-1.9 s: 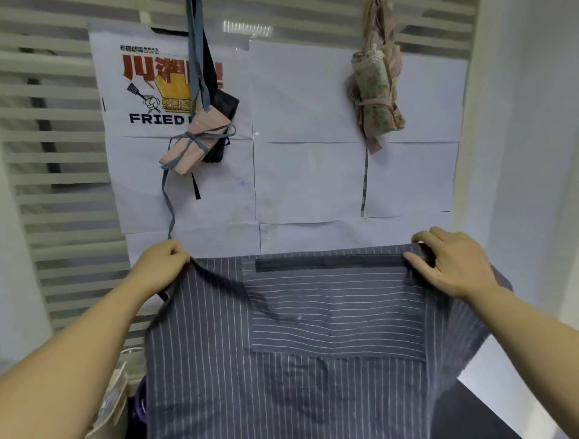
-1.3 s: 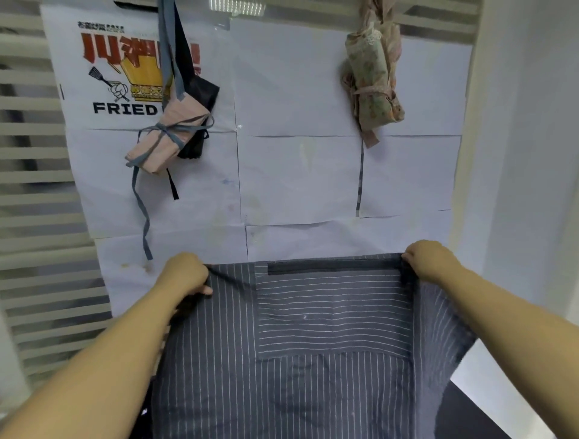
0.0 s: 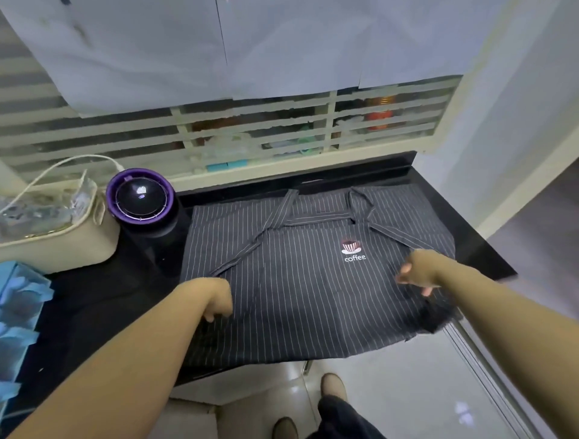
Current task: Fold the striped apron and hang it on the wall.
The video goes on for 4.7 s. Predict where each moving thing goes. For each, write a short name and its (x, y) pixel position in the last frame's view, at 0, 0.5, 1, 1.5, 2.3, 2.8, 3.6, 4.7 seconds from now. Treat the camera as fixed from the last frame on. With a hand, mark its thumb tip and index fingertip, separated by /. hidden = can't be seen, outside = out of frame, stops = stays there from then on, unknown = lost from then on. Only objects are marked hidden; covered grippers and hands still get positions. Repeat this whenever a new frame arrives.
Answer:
dark striped apron: (312, 276) (317, 272) (323, 241) (315, 247) (316, 236) (317, 240) (318, 239) (316, 245)
left hand: (223, 310)/(226, 308) (269, 230)/(257, 214) (280, 191)/(275, 187) (264, 202)/(259, 192) (295, 182)/(289, 164) (286, 183)/(280, 171) (289, 183)/(286, 171) (279, 200)/(276, 200)
right hand: (396, 279)/(402, 274) (361, 210)/(372, 202) (356, 176)/(357, 174) (349, 171)/(341, 178) (332, 211)/(334, 214) (357, 172)/(352, 174) (326, 181)/(329, 174) (347, 192)/(348, 191)

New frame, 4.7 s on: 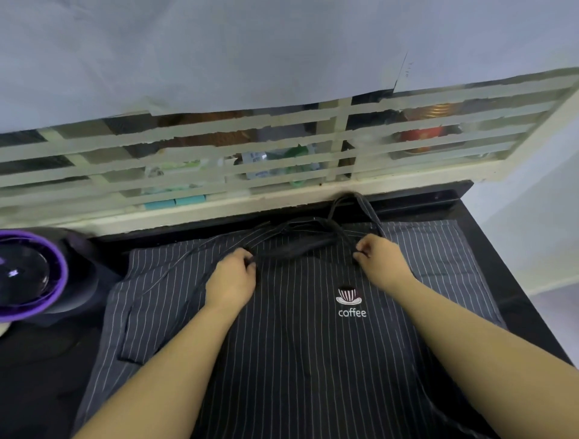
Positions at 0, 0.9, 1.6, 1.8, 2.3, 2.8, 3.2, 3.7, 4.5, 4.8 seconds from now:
dark striped apron: (299, 335) (287, 350) (286, 369) (291, 370) (302, 377) (308, 379) (322, 381) (299, 402) (280, 406) (279, 401)
left hand: (251, 258)/(248, 254) outside/(307, 401) outside outside/(370, 428) outside/(365, 415) outside/(380, 421) outside outside/(95, 422) outside (110, 435)/(102, 407)
right hand: (355, 251)/(357, 249) (329, 436)/(327, 417) outside outside outside (533, 436)/(533, 436) outside outside/(243, 429) outside/(255, 413) outside/(177, 406)

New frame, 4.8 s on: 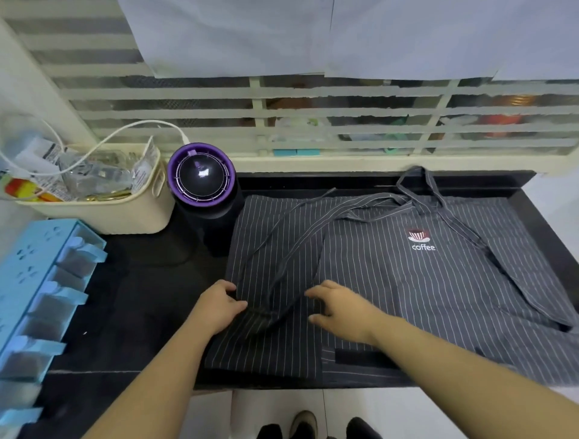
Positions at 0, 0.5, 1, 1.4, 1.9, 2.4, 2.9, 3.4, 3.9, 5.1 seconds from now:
dark striped apron: (385, 285) (371, 284) (367, 279) (361, 284) (367, 294) (366, 289) (362, 279) (365, 272) (365, 266) (370, 276)
left hand: (248, 300)/(235, 286) (219, 306)/(213, 304) (263, 235)/(267, 228) (276, 305)/(286, 286) (317, 254)/(324, 242) (357, 206)/(355, 205) (330, 201)/(324, 186) (344, 214)/(354, 208) (343, 207)/(337, 210) (357, 230)/(362, 218)
right hand: (307, 314)/(301, 285) (281, 333)/(269, 288) (280, 260)/(277, 260) (362, 234)/(352, 229) (385, 327)/(381, 285) (392, 259)/(394, 236) (395, 227)/(389, 214) (378, 211)/(375, 212) (351, 178)/(346, 178) (415, 218)/(417, 217)

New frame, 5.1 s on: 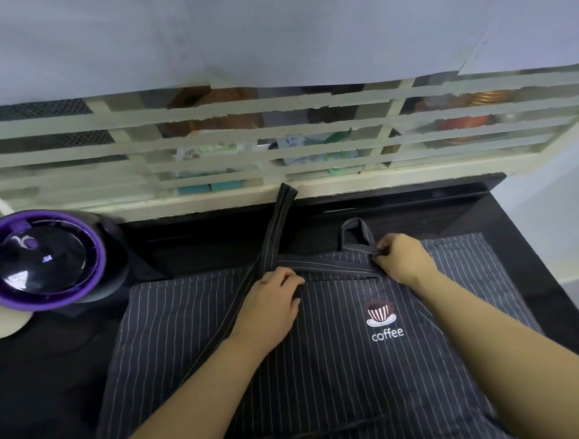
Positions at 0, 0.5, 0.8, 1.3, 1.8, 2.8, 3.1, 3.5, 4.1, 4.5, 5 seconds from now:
dark striped apron: (326, 344) (326, 325) (324, 319) (326, 314) (327, 313) (330, 341) (330, 325) (328, 320) (328, 311) (334, 335) (332, 380)
left hand: (303, 289)/(308, 268) (288, 279)/(277, 237) (287, 252)/(280, 224) (343, 261)/(327, 235) (330, 257)/(328, 210) (305, 272)/(300, 263) (300, 251)/(295, 247) (286, 262)/(278, 265) (285, 259)/(284, 238) (304, 353)/(300, 318) (296, 412)/(292, 360)
right hand: (375, 254)/(377, 251) (401, 187)/(386, 196) (357, 216)/(350, 228) (363, 193)/(334, 214) (362, 244)/(370, 251) (379, 267)/(379, 262) (378, 244)/(385, 253) (367, 252)/(386, 262) (368, 233)/(380, 238) (371, 323)/(376, 293) (362, 332)/(369, 289)

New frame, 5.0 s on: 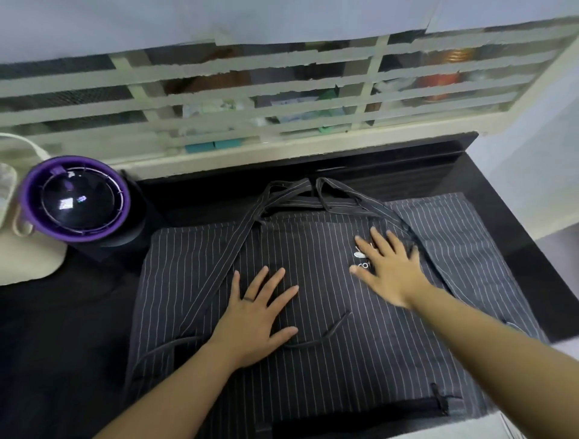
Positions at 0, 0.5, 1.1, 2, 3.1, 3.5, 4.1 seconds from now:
dark striped apron: (326, 303) (319, 301) (323, 310) (335, 306) (325, 267) stops
left hand: (296, 326)/(291, 292) (282, 321)/(291, 302) outside/(274, 386) (217, 283)/(221, 285) (200, 241)/(203, 236) (281, 281)/(281, 256) (286, 340)/(292, 298)
right hand: (350, 263)/(356, 231) (345, 273)/(336, 262) (374, 430)/(354, 384) (466, 276)/(459, 281) (414, 213)/(419, 208) (331, 277)/(322, 250) (363, 328)/(336, 286)

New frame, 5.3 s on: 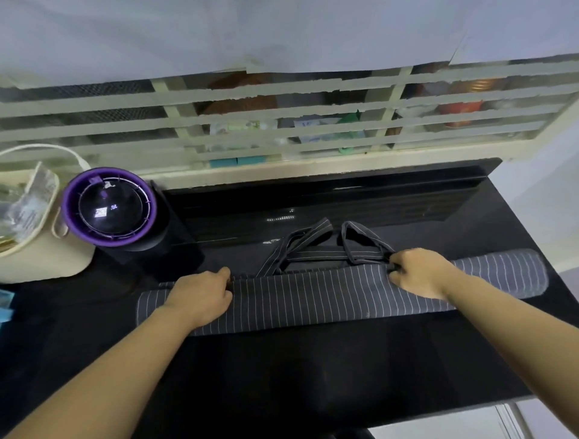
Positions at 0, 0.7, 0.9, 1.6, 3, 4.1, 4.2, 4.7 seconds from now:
dark striped apron: (330, 294) (339, 297) (337, 297) (338, 298) (338, 288) (318, 305) (317, 305) (291, 296)
left hand: (230, 284)/(226, 280) (314, 318)/(315, 295) (314, 303)/(320, 289) (302, 279)/(309, 270) (270, 293)/(272, 285) (334, 318)/(336, 283) (330, 318)/(331, 286) (309, 307)/(312, 281)
right hand: (391, 272)/(400, 279) (406, 279)/(393, 266) (361, 297)/(342, 274) (352, 273)/(351, 278) (379, 293)/(385, 297) (338, 303)/(362, 303) (358, 305)/(387, 301) (443, 320)/(481, 319)

